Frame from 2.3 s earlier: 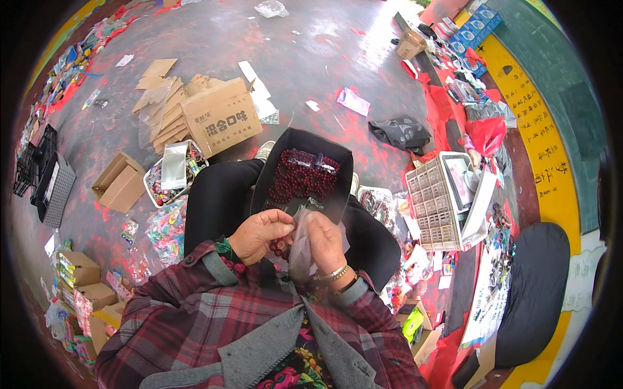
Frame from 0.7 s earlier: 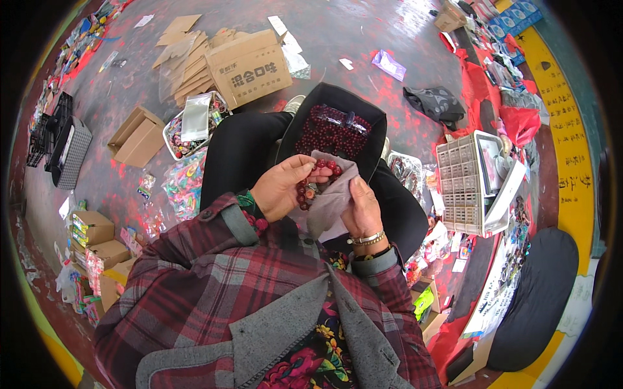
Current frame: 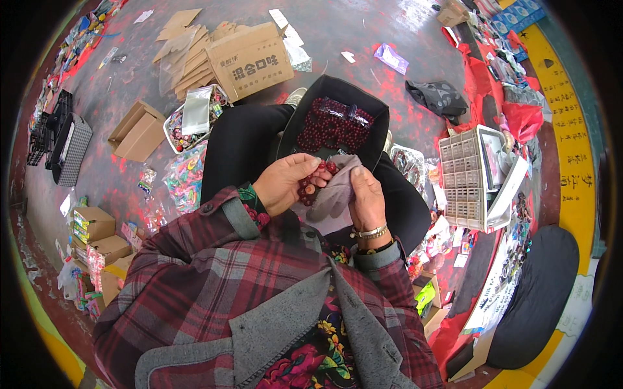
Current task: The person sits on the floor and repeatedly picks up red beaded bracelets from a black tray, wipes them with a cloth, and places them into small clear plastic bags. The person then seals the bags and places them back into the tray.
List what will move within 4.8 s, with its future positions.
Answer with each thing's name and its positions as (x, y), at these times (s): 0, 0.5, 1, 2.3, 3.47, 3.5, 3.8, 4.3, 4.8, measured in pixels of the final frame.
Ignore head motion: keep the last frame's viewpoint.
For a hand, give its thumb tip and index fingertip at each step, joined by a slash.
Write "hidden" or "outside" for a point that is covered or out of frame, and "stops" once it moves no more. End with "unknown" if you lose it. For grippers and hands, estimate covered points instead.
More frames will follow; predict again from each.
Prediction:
red beaded bracelet: (315, 182) (319, 186) (320, 197) (313, 202) (314, 201) (314, 201) (316, 187) (315, 188) (314, 197)
pale grey wiping cloth: (334, 192) (335, 197) (338, 206) (331, 207) (334, 205) (335, 205) (333, 198) (333, 197) (336, 202)
left hand: (314, 159)/(321, 165) (315, 164)/(324, 168) (323, 178)/(331, 184) (323, 175)/(326, 191) (323, 174)/(329, 186) (323, 175)/(329, 188) (316, 164)/(323, 176) (315, 163)/(324, 173) (320, 169)/(324, 183)
right hand: (353, 168)/(339, 163) (351, 167)/(341, 164) (342, 175)/(338, 185) (338, 178)/(333, 183) (341, 176)/(333, 180) (341, 176)/(333, 181) (342, 176)/(334, 172) (346, 170)/(337, 169) (344, 175)/(338, 174)

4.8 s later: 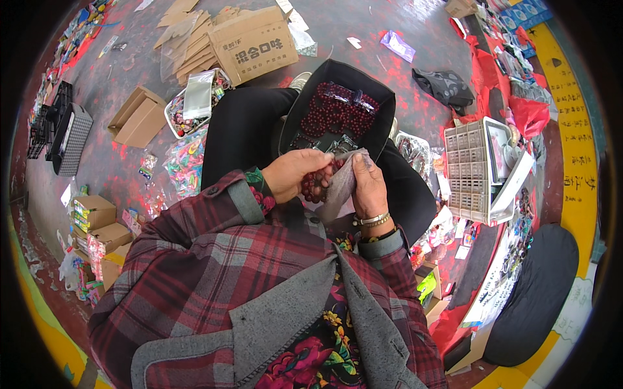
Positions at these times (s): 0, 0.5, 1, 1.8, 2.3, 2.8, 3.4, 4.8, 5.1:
left hand: (325, 153)/(329, 167) (325, 156)/(333, 169) (328, 165)/(332, 182) (323, 150)/(330, 168) (325, 156)/(332, 169) (330, 162)/(332, 177) (328, 163)/(330, 178) (321, 149)/(330, 162) (327, 156)/(334, 170)
right hand: (350, 160)/(343, 159) (350, 161)/(340, 162) (349, 163)/(341, 165) (354, 162)/(343, 159) (352, 159)/(345, 161) (350, 162)/(344, 164) (352, 160)/(343, 163) (347, 163)/(344, 155) (361, 156)/(347, 158)

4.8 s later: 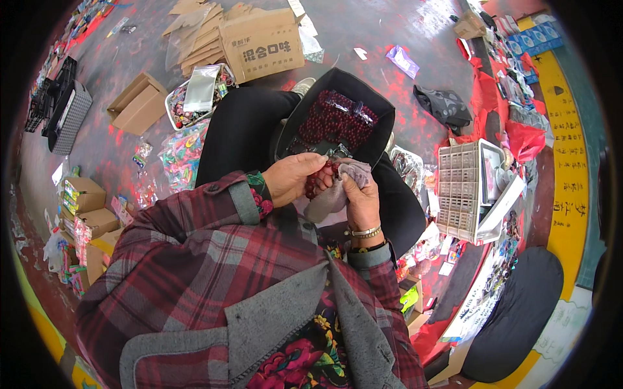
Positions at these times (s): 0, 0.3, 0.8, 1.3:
right hand: (345, 173)/(342, 165) (359, 167)/(345, 168) (356, 167)/(343, 173) (343, 172)/(334, 167)

